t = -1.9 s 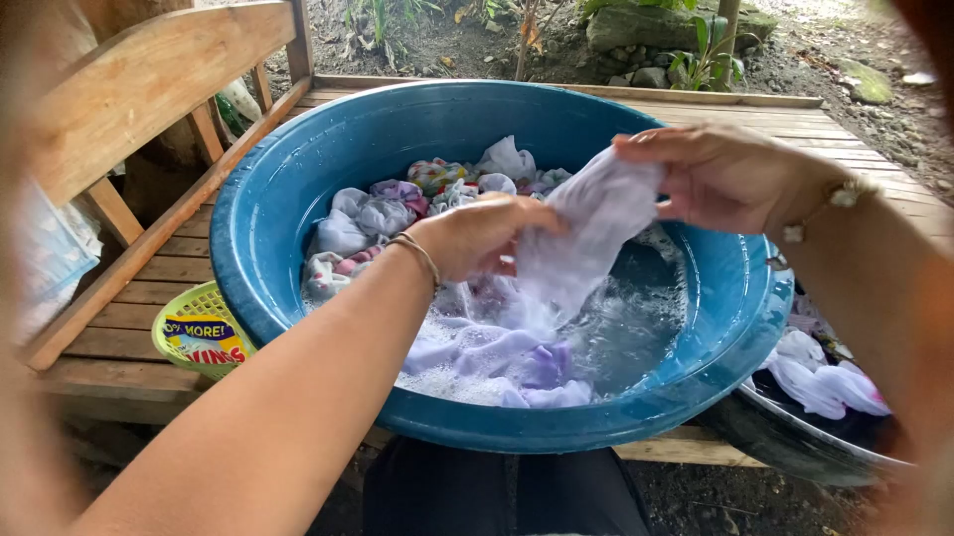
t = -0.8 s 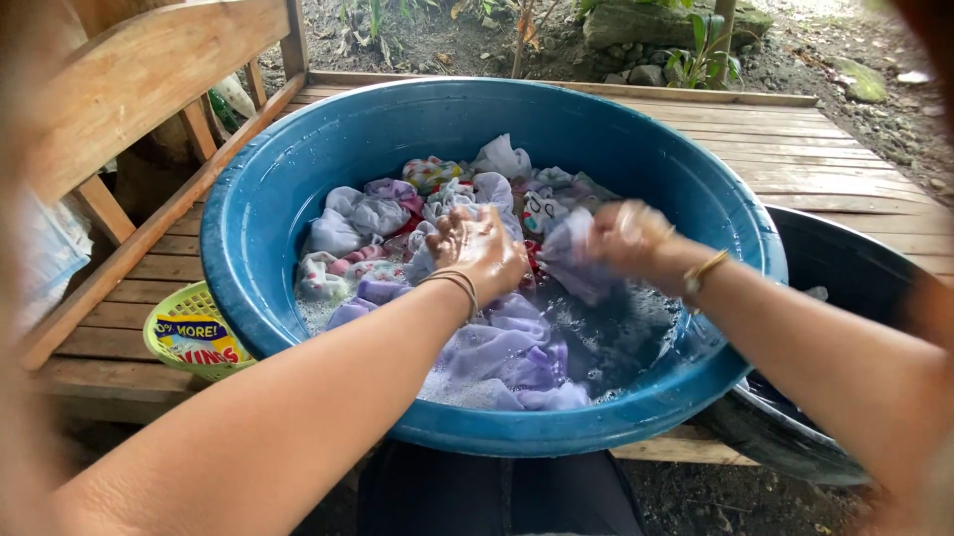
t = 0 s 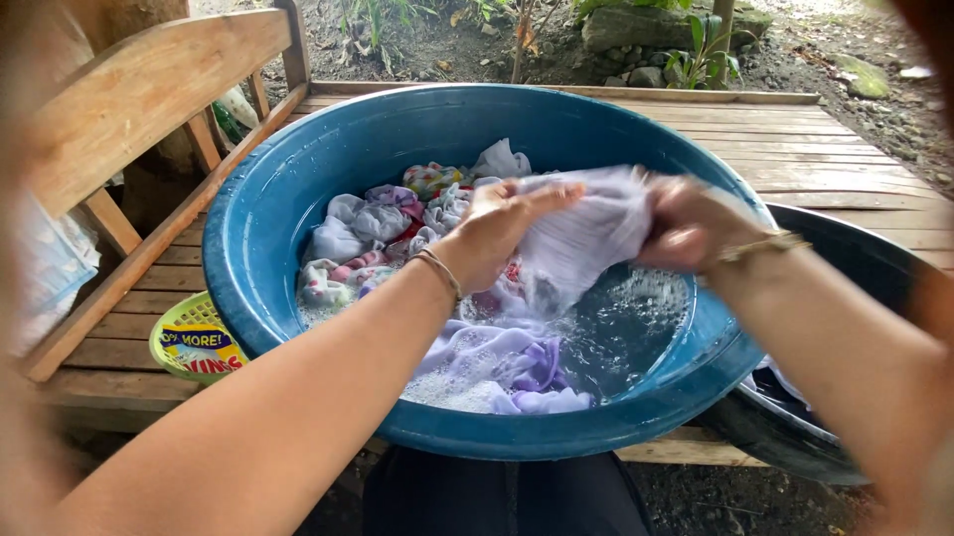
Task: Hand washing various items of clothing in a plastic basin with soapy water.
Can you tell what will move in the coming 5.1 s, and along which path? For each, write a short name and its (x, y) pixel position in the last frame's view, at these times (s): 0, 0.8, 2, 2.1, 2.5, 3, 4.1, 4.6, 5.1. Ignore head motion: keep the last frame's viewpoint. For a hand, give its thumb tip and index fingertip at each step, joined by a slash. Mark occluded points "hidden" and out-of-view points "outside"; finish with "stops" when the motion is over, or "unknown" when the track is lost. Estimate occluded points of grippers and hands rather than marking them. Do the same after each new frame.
small pale lavender-white cloth: (578, 231) (574, 256) (567, 203) (572, 193) (549, 178) (537, 273) (571, 310) (577, 237) (543, 249)
left hand: (578, 194)/(572, 195) (553, 191)/(529, 202) (605, 201)/(596, 184) (597, 204)/(597, 183) (597, 147)/(579, 161) (483, 175)/(521, 206) (569, 171)/(570, 211) (576, 186)/(565, 203) (525, 150)/(539, 183)
right hand: (623, 170)/(611, 185) (559, 202)/(557, 240) (578, 184)/(526, 209) (565, 196)/(523, 192) (553, 202)/(528, 212) (531, 238)/(516, 248) (571, 252)/(558, 260) (602, 226)/(574, 248) (533, 224)/(512, 247)

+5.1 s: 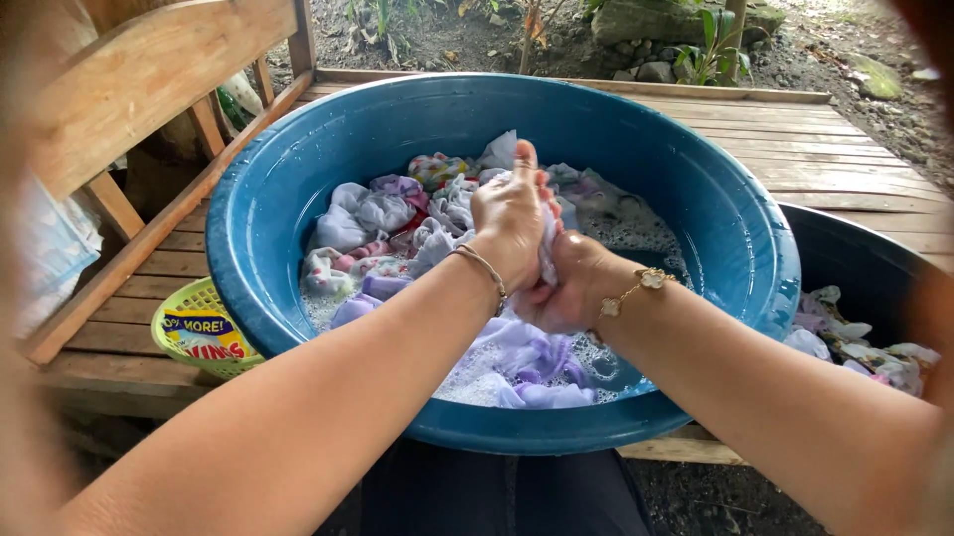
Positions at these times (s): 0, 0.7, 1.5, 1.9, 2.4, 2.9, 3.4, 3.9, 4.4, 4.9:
small pale lavender-white cloth: (547, 243) (545, 250) (584, 304) (582, 180) (557, 239) (548, 240) (600, 365) (587, 206) (570, 250) (557, 234)
left hand: (531, 140)/(544, 175) (496, 149)/(524, 187) (602, 182)/(597, 211) (589, 165)/(575, 159) (571, 146)/(565, 161) (517, 135)/(533, 180) (573, 221)/(555, 234) (610, 218)/(585, 199) (582, 202)/(562, 161) (490, 123)/(478, 167)
right hand: (537, 216)/(515, 240) (557, 218)/(533, 233) (586, 268)/(578, 265) (633, 170)/(584, 191) (555, 228)/(530, 244) (554, 235)/(548, 250) (611, 352)/(603, 357) (637, 205)/(611, 227) (548, 211)/(531, 215) (529, 196)/(538, 217)

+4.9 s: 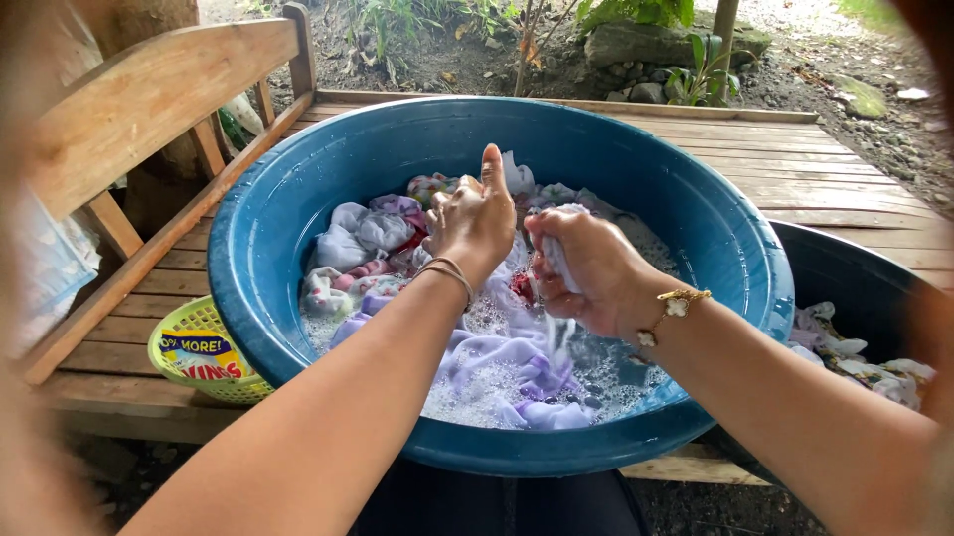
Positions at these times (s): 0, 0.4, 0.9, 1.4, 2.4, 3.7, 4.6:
small pale lavender-white cloth: (558, 253) (550, 269) (581, 289) (584, 295) hidden hidden hidden
white-grey cloth: (422, 261) (477, 277) (487, 288) (504, 249) (533, 280) (634, 159) (579, 255)
left hand: (492, 147)/(479, 188) (474, 258)/(430, 204) (478, 260)/(455, 245) (503, 168)/(489, 184) (590, 195)/(575, 221) (601, 257)/(587, 250) (543, 206)/(525, 210)
right hand: (530, 217)/(538, 237) (519, 249)/(534, 270) (538, 210)/(544, 251) (558, 207)/(567, 250) (563, 286)/(567, 241) (721, 44)/(686, 68) (600, 170)/(595, 190)

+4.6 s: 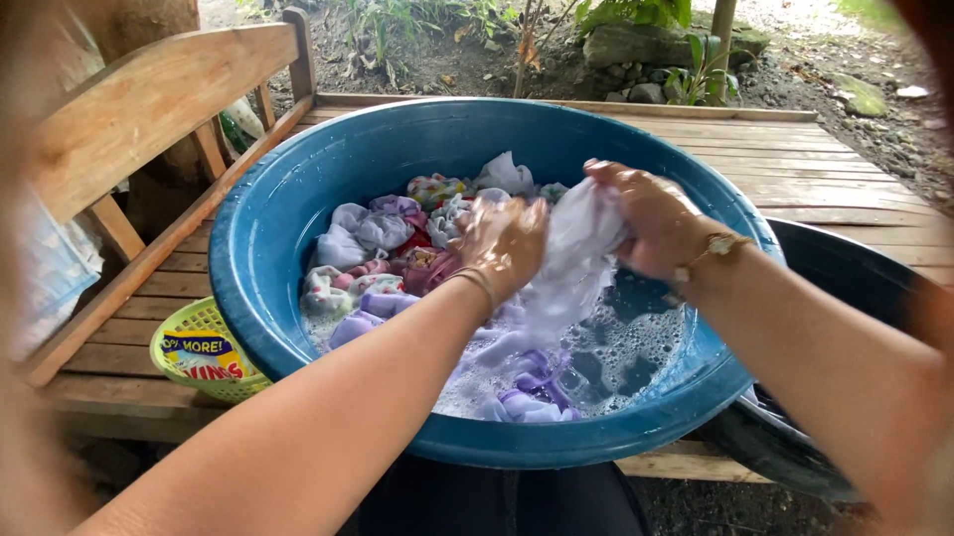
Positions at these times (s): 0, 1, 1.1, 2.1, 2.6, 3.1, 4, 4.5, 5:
white-grey cloth: (574, 253) (587, 212) (568, 241) (543, 284) (579, 283) (583, 312) (573, 227) (570, 235) (539, 248)
left hand: (539, 205)/(521, 210) (585, 177)/(580, 187) (590, 172)/(578, 184) (505, 159)/(529, 195) (537, 274)/(508, 239) (588, 200)/(599, 212) (586, 204)/(569, 191) (586, 220)/(610, 222) (580, 189)/(577, 195)
right hand: (594, 168)/(589, 189) (646, 186)/(628, 187) (593, 210)/(579, 211) (549, 238)/(510, 250) (583, 256)/(597, 270) (579, 219)/(572, 231) (604, 181)/(530, 203) (532, 269)/(536, 275) (508, 267)/(505, 267)

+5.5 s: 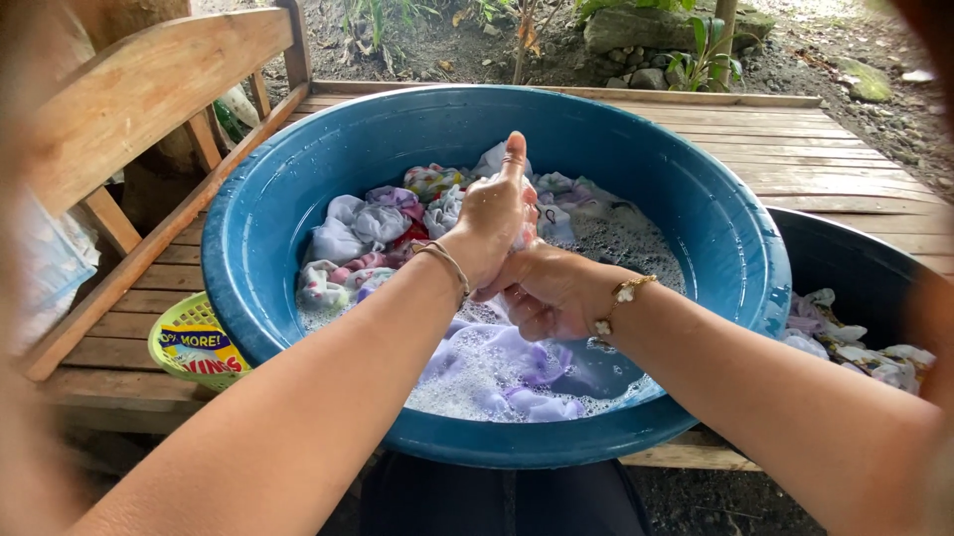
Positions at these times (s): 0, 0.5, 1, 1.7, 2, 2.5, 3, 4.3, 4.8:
white garment with pink trim: (479, 209) (479, 209) (479, 209) (479, 209) (479, 209) (479, 209) (479, 209) (479, 209) (516, 262)
left hand: (516, 130)/(531, 198) (534, 143)/(536, 212) (534, 149)/(531, 210) (527, 163)/(508, 203) (513, 170)/(517, 218) (512, 169)/(516, 219) (497, 168)/(507, 226) (501, 284)/(443, 199) (493, 296)/(460, 225)
right hand: (477, 294)/(511, 277) (489, 265)/(506, 291) (479, 264)/(498, 290) (490, 281)/(501, 275) (498, 287)/(508, 294) (490, 291)/(498, 289) (490, 298)/(506, 306) (530, 300)/(502, 241) (583, 368)/(596, 359)

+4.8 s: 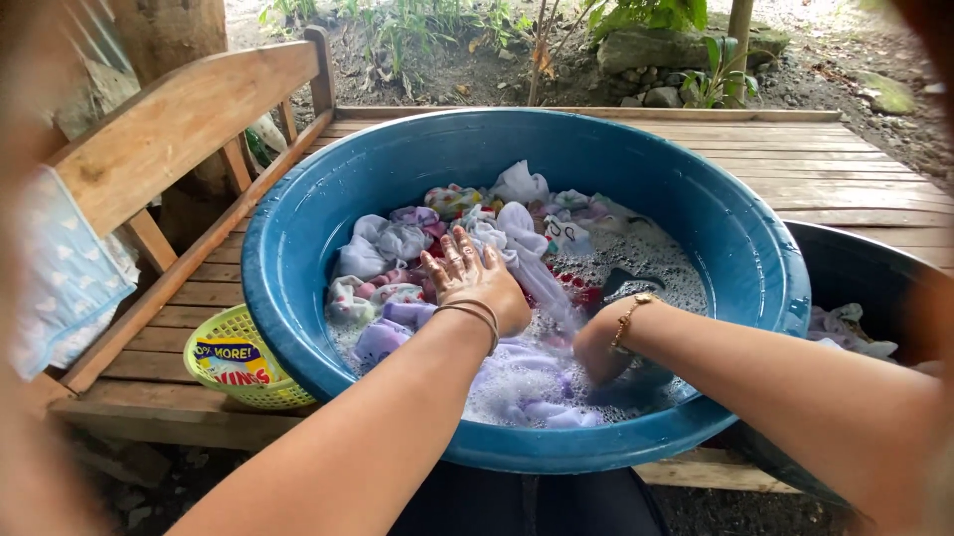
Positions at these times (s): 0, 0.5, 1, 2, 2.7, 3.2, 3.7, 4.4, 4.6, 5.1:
white garment with pink trim: (537, 268) (554, 298) (574, 325) (608, 263) (652, 206) (573, 356) (552, 363) (615, 305) (629, 245) (655, 214)
left hand: (513, 305)/(481, 238) (515, 306)/(478, 238) (540, 335)/(519, 236) (579, 301)/(553, 219) (617, 167)/(629, 148) (513, 352)/(505, 306) (517, 319)/(514, 317) (626, 352)/(626, 286) (617, 318)/(609, 283) (541, 274)/(514, 242)
right hand: (602, 376)/(615, 368) (566, 301)/(538, 264) (601, 398)/(605, 369) (653, 278)/(594, 263) (699, 192)/(663, 198) (644, 349)/(628, 337) (625, 421)/(642, 410) (596, 235)/(587, 255) (655, 135)/(626, 149) (741, 61)/(691, 78)

